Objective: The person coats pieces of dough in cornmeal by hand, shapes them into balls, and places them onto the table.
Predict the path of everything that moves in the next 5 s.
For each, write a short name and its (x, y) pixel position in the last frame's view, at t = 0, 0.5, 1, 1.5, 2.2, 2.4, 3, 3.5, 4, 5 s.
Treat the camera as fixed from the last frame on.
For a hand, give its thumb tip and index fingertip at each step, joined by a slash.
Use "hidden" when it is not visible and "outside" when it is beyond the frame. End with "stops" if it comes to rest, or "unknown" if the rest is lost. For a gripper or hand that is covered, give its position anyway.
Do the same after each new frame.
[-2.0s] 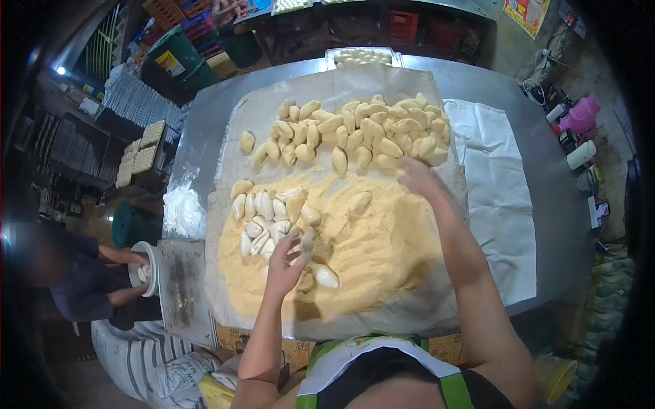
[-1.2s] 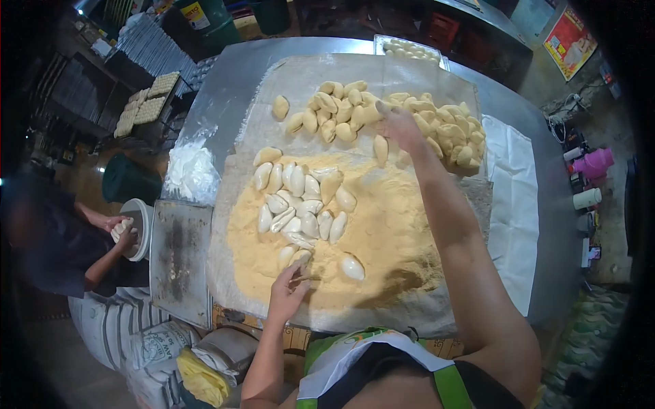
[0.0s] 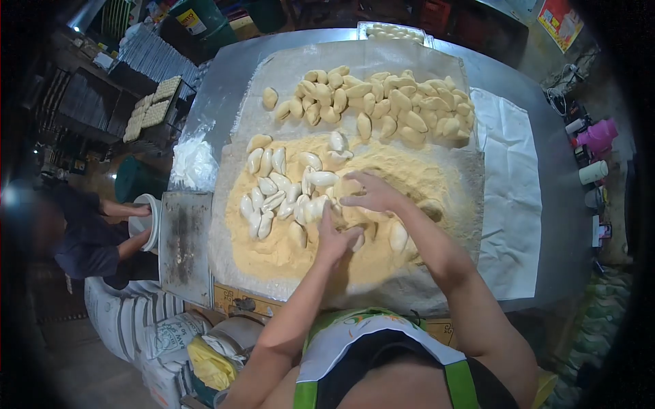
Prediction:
bunch of oval dough pieces: (320, 194) (311, 203) (381, 193) (391, 187) (392, 200) (397, 204) (415, 204) (423, 189) (428, 182) (352, 79)
left hand: (355, 232)/(323, 205) (307, 232)/(293, 220) (354, 223)/(330, 189) (375, 200)/(356, 165) (403, 184)/(380, 152) (416, 203)/(395, 167) (411, 250)/(411, 205) (410, 200)/(404, 159) (420, 194)/(436, 154) (358, 81)/(349, 64)
right hand: (349, 195)/(351, 175) (301, 181)/(311, 159) (392, 166)/(394, 157) (415, 183)/(416, 171) (390, 152)/(393, 148) (416, 173)/(420, 169) (420, 244)/(442, 213) (415, 259)/(438, 232) (455, 205)/(464, 159) (374, 77)/(376, 56)

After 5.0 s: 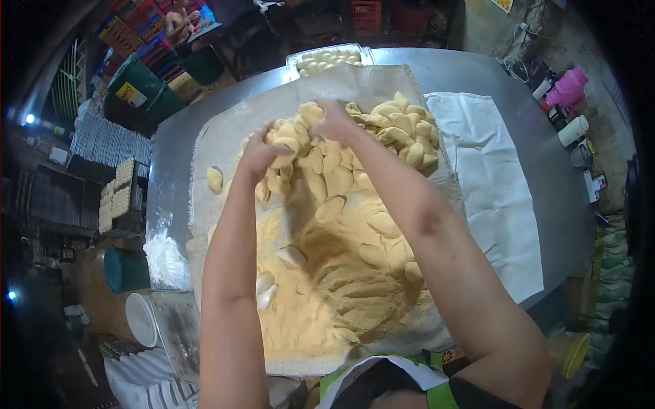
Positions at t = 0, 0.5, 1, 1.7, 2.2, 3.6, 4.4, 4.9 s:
handful of coated dough pieces: (377, 225) (392, 248) (419, 263) (351, 207) (249, 144) (245, 160) (245, 160) hidden
bunch of oval dough pieces: (263, 289) (263, 289) (263, 289) (263, 289) (263, 289) (263, 289) (263, 289) (234, 285)
left hand: (292, 151)/(279, 127) (341, 214)/(335, 193) (394, 277)/(400, 248) (339, 219)/(334, 202) (239, 168)/(222, 149) (282, 322)/(272, 314) (251, 329)/(242, 320) (249, 333)/(233, 325)
right hand: (311, 132)/(308, 104) (402, 236)/(400, 211) (438, 265)/(451, 237) (354, 222)/(349, 194) (257, 154)/(251, 123) (322, 302)/(325, 285) (311, 209)/(323, 204) (226, 253)/(223, 243)

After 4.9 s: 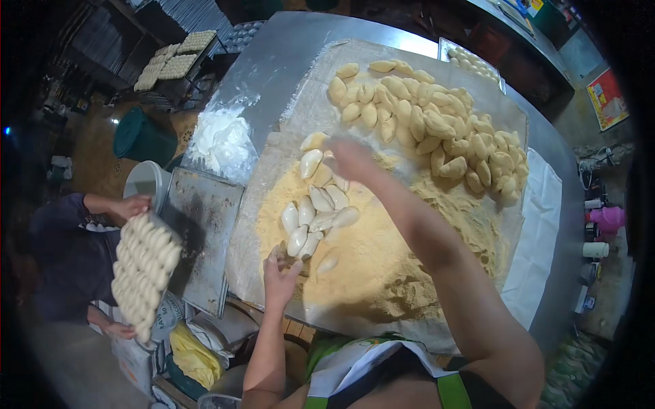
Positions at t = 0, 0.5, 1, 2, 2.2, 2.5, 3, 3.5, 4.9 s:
bunch of oval dough pieces: (317, 204) (319, 211) (390, 227) (403, 224) (384, 211) (379, 196) (391, 196) (362, 192) (435, 212)
heap of yellow cornmeal: (374, 245) (374, 245) (374, 245) (382, 247) (374, 247) (378, 247) (392, 252) (373, 254) (383, 244)
left hand: (298, 264)/(279, 247) (298, 256)/(282, 243) (361, 267)/(342, 228) (389, 285)/(386, 249) (356, 268)/(358, 235) (311, 251)/(311, 224) (321, 268)/(302, 242) (338, 246)/(311, 217) (415, 220)/(403, 177)
right hand: (327, 167)/(326, 155) (300, 172)/(302, 154) (396, 198)/(374, 196) (424, 268)/(453, 243) (384, 260)/(411, 230) (338, 253)/(356, 220) (468, 228)/(481, 212) (374, 223)/(386, 195) (459, 238)/(472, 217)

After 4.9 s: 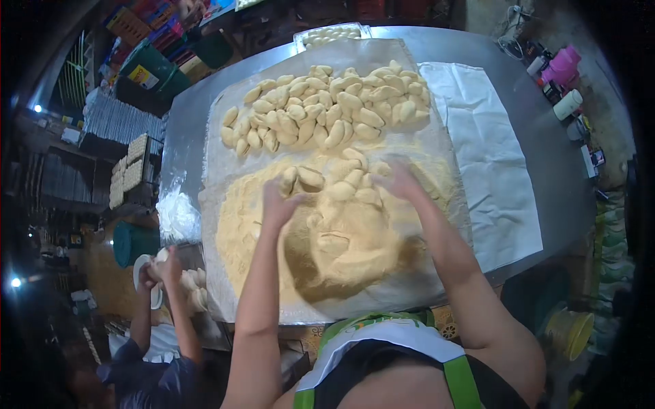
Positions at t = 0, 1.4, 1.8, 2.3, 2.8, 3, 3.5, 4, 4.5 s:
bunch of oval dough pieces: (338, 179) (320, 103) (315, 112) (315, 112) hidden hidden hidden hidden hidden
handful of coated dough pieces: hidden (368, 215) (376, 232) (338, 231) (318, 212) (273, 174) (259, 131) (257, 129) (247, 137)
heap of yellow cornmeal: (333, 230) (333, 230) (333, 230) (333, 230) (333, 230) (333, 230) (333, 230) (332, 224) (319, 230)
left hand: (307, 196)/(282, 171) (312, 125)/(293, 93) (270, 243)/(257, 222) (334, 245)/(329, 216) (320, 224)/(316, 208) (282, 189)/(274, 174) (272, 146)/(249, 127) (250, 117)/(230, 117) (241, 196)/(220, 186)
right hand: (369, 187)/(377, 161) (348, 113)/(347, 85) (399, 230)/(399, 207) (354, 234)/(344, 208) (328, 220)/(320, 202) (287, 180)/(281, 167) (272, 141)/(262, 124) (353, 207)/(349, 187) (301, 191)/(301, 168)

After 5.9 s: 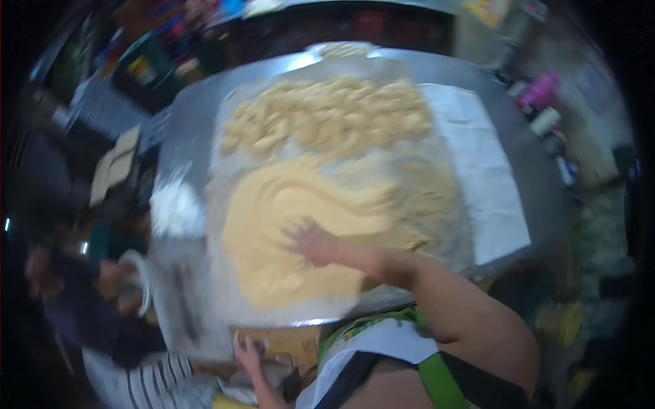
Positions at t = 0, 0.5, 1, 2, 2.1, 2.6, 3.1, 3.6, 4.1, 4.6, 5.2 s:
bunch of oval dough pieces: hidden hidden hidden hidden hidden hidden (123, 257) (282, 211) (287, 212) (284, 229) (301, 211)
heap of yellow cornmeal: (312, 230) (335, 225) (340, 222) (329, 232) stops
left hand: (248, 338)/(236, 332) (279, 298)/(273, 288) (301, 298)/(297, 292) (264, 333)/(267, 331) (267, 332)/(269, 331) (291, 350)/(283, 349) (295, 352)/(291, 352) (284, 309)/(282, 303) (237, 239)/(224, 235) (257, 206)/(248, 200) (323, 210)/(291, 192)
right hand: (300, 265)/(282, 243) (406, 235)/(417, 210) (413, 237)/(422, 214) (406, 224)/(419, 207) (406, 225)/(419, 207) (393, 215)/(403, 195) (375, 221)/(382, 196) (319, 197)/(325, 178) (303, 163)/(312, 151) (253, 196)/(256, 182) (300, 192)/(298, 183)

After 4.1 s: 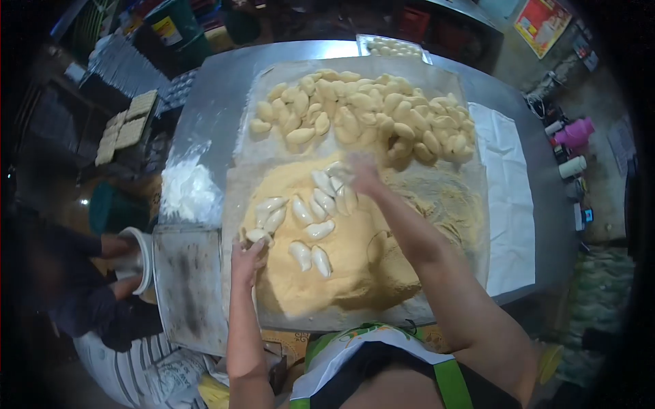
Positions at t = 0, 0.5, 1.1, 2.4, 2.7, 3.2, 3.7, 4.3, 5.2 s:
bunch of oval dough pieces: (310, 210) (304, 224) (333, 212) (397, 207) (402, 201) (417, 186) (399, 179) (401, 171) (324, 96)
bunch of oval dough pieces: hidden hidden hidden (300, 205) (300, 205) (300, 205) (300, 205) (300, 205) (323, 206)
left hand: (260, 240)/(244, 231) (290, 210)/(277, 198) (364, 229)/(329, 199) (394, 221)/(376, 211) (389, 216)/(373, 194) (394, 224)/(387, 176) (391, 209)/(394, 173) (393, 183)/(398, 168) (331, 164)/(325, 152)
right hand: (342, 166)/(354, 155) (283, 195)/(288, 178) (338, 200)/(335, 188) (425, 230)/(435, 204) (424, 218)/(430, 188) (420, 218)/(443, 178) (418, 202)/(408, 170) (408, 188)/(402, 165) (357, 186)/(352, 173)

